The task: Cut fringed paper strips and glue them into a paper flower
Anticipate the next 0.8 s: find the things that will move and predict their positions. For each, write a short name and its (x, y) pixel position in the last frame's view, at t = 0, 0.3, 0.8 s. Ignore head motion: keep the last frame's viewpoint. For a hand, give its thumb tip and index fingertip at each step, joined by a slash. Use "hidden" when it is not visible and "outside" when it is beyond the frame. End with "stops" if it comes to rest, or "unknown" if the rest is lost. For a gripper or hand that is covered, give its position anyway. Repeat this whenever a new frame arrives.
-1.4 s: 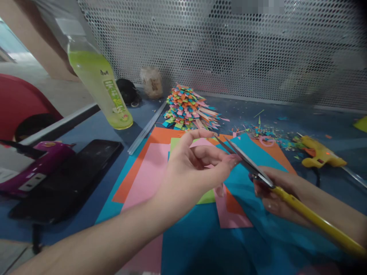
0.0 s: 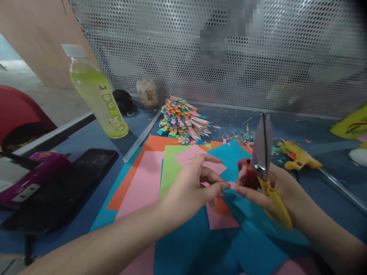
left hand: (231, 183)/(221, 164) (232, 178)/(221, 165) (241, 184)/(229, 189)

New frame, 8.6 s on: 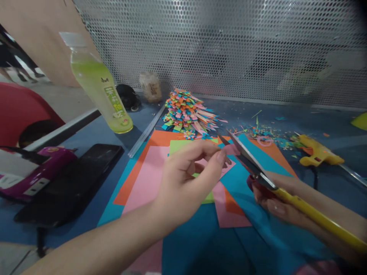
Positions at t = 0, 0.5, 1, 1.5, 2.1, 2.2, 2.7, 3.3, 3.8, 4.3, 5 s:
scissors with yellow and red handles: hidden (273, 186) (273, 186) (271, 187) (269, 186) stops
small pink paper piece: (230, 150) (234, 152) (232, 150) (228, 149) (225, 145) (225, 145) (224, 146) (223, 152) (225, 153) (225, 153) (222, 150)
left hand: (223, 154)/(228, 163) (231, 162)/(233, 176) (226, 156)/(230, 170) (218, 149)/(227, 161) (225, 151)/(226, 157) (224, 150)/(225, 156) (225, 151)/(225, 156) (230, 155)/(230, 162) (227, 154)/(232, 172) (227, 154)/(233, 171) (229, 152)/(230, 165)

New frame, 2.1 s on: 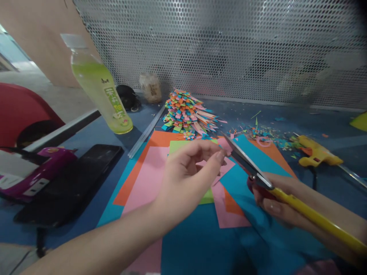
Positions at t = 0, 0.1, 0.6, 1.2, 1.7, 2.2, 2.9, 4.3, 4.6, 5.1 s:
small pink paper piece: (225, 146) (225, 145) (224, 147) (222, 152) (225, 153) (225, 154) (222, 150) (226, 147) (227, 149) (226, 151)
left hand: (225, 152)/(225, 158) (223, 151)/(225, 157) (225, 152)/(224, 157) (230, 155)/(230, 162) (226, 154)/(231, 173) (226, 154)/(233, 171) (229, 153)/(229, 166) (228, 154)/(228, 163) (227, 152)/(226, 162) (232, 155)/(233, 167)
right hand: (254, 208)/(263, 207) (251, 208)/(264, 207) (255, 206)/(260, 204) (254, 203)/(254, 202) (251, 204)/(255, 204) (253, 205)/(258, 205) (255, 203)/(258, 205) (264, 199)/(259, 203) (258, 203)/(261, 205) (257, 204)/(259, 206)

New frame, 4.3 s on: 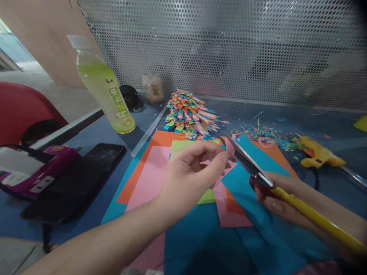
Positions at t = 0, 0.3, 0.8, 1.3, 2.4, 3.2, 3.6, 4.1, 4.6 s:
left hand: (231, 153)/(230, 162) (230, 151)/(229, 161) (235, 155)/(235, 166) (231, 153)/(240, 163) (228, 148)/(231, 160) (235, 154)/(236, 164) (231, 153)/(230, 160) (226, 148)/(228, 158) (238, 157)/(232, 171)
right hand: (266, 198)/(261, 203) (260, 202)/(263, 204) (260, 203)/(260, 205) (260, 198)/(260, 204) (257, 197)/(263, 204) (256, 195)/(261, 203) (260, 195)/(265, 203) (258, 198)/(265, 203) (253, 201)/(258, 203)

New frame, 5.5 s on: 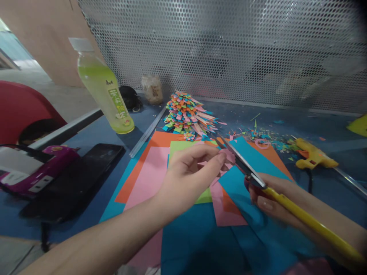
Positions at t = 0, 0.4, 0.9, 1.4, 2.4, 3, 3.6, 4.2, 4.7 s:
small pink paper piece: (228, 156) (224, 153) (225, 155) (225, 151) (221, 151) (224, 156) (224, 158) (223, 155) (224, 154)
left hand: (227, 155)/(232, 166) (228, 154)/(228, 166) (231, 156)/(229, 169) (223, 155)/(223, 165) (218, 146)/(220, 161) (225, 159)/(232, 175) (223, 160)/(227, 176) (225, 157)/(230, 171) (225, 157)/(230, 172)
right hand: (251, 197)/(255, 203) (252, 196)/(257, 204) (253, 196)/(256, 203) (254, 196)/(257, 203) (254, 197)/(257, 202) (249, 201)/(255, 204) (249, 201)/(256, 205) (254, 196)/(262, 206) (256, 195)/(258, 205)

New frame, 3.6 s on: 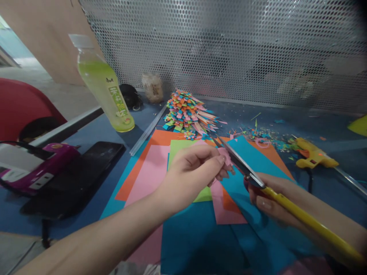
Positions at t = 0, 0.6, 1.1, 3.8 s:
left hand: (224, 158)/(227, 174) (225, 155)/(230, 170) stops
right hand: (249, 199)/(256, 203) (254, 194)/(261, 204) (256, 194)/(258, 204) (257, 198)/(249, 200)

